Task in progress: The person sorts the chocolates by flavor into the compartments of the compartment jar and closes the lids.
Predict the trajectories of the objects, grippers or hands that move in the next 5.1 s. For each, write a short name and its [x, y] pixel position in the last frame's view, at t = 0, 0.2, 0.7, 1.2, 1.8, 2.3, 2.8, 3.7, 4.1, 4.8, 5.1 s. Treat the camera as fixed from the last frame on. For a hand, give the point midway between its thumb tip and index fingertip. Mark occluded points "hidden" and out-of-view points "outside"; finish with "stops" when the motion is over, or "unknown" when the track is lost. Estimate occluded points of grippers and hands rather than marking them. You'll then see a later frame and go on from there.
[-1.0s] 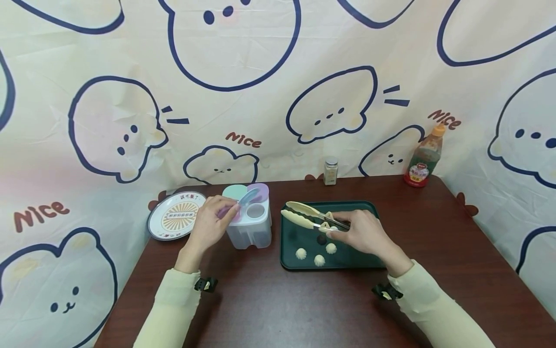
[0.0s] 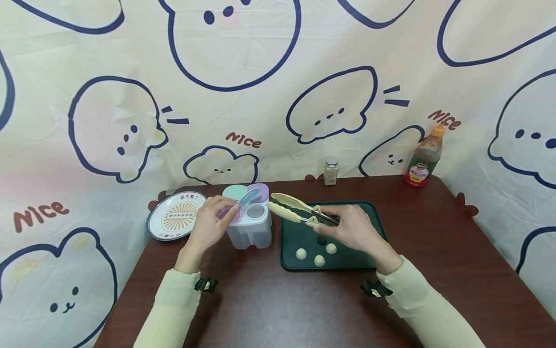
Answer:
yellow-tipped tongs: [309, 216] [303, 216] [294, 216] [294, 216] [309, 215] [323, 217] [336, 222] stops
dark chocolate: [276, 200] [268, 201] [258, 204] hidden hidden hidden hidden hidden hidden hidden hidden
right hand: [310, 218] [304, 218] [294, 219] [294, 219] [309, 217] [323, 220] [335, 225] stops

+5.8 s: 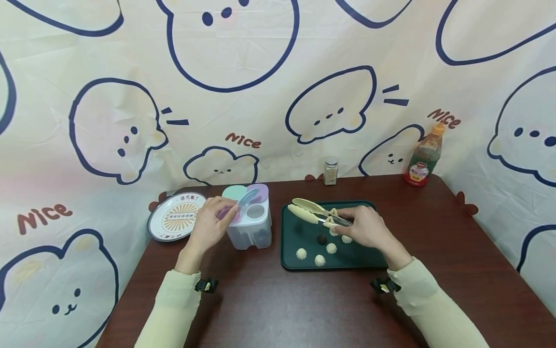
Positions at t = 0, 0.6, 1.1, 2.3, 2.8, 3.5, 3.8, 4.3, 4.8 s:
yellow-tipped tongs: [328, 217] [319, 213] [304, 213] [300, 213] [324, 211] [346, 219] [349, 222] [351, 225] [350, 227]
dark chocolate: [296, 205] [286, 199] [270, 201] [265, 201] hidden hidden hidden hidden hidden
right hand: [327, 221] [319, 216] [304, 216] [300, 216] [324, 213] [346, 221] [350, 225] [352, 228] [351, 230]

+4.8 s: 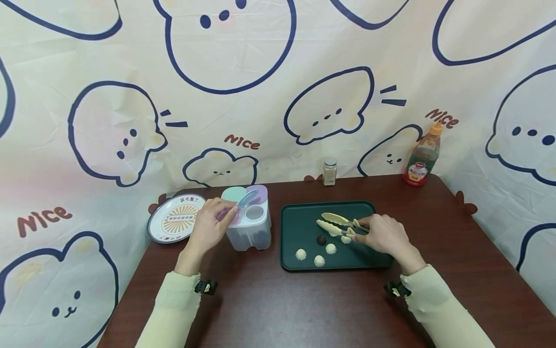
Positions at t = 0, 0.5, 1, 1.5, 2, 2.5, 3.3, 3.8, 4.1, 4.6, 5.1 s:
yellow-tipped tongs: [349, 227] [350, 228] [349, 227] [342, 223] [332, 217] [326, 214] [319, 232] [317, 238] [318, 238] [319, 236] [320, 230]
dark chocolate: [326, 219] [326, 220] [323, 218] [311, 210] [299, 204] [289, 230] [289, 230] [289, 230] [288, 234] [289, 230] [287, 220]
right hand: [350, 230] [351, 230] [349, 229] [342, 225] [331, 221] [326, 218] [318, 237] [315, 242] [315, 242] [316, 240] [319, 233]

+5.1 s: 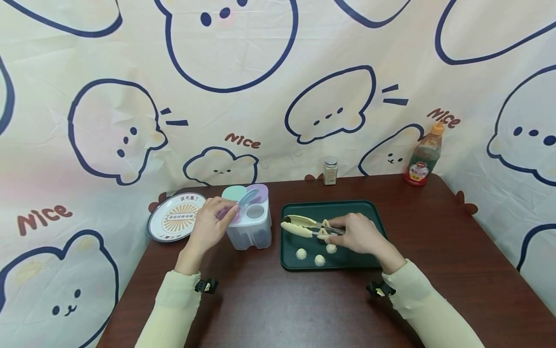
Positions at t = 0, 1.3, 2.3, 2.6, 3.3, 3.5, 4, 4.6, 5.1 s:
yellow-tipped tongs: [321, 229] [298, 214] [297, 215] [312, 214] [342, 227] [347, 231] [353, 241] stops
dark chocolate: [288, 219] [260, 202] hidden hidden hidden hidden hidden hidden hidden
right hand: [319, 232] [297, 218] [298, 218] [312, 217] [341, 230] [346, 234] [351, 241] stops

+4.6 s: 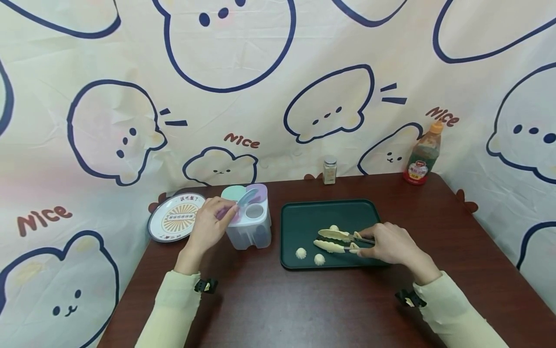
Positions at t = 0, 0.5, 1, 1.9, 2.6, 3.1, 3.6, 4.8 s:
yellow-tipped tongs: [354, 242] [354, 241] [350, 238] [334, 223] [313, 214] [301, 211] [294, 212] [315, 208]
dark chocolate: [321, 239] [321, 237] [317, 233] [298, 213] [276, 204] [263, 202] [258, 204] hidden
right hand: [351, 245] [351, 244] [349, 240] [334, 226] [313, 218] [300, 216] [293, 216] [314, 211]

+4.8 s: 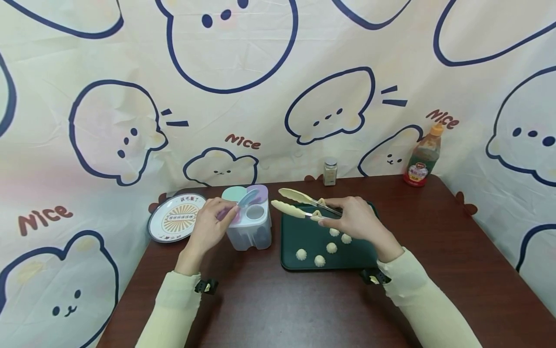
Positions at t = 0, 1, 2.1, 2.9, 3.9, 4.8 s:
yellow-tipped tongs: [316, 209] [359, 203] [400, 208] [411, 217] [413, 227] [413, 231]
right hand: [315, 212] [357, 204] [398, 209] [411, 218] [409, 232] [409, 211]

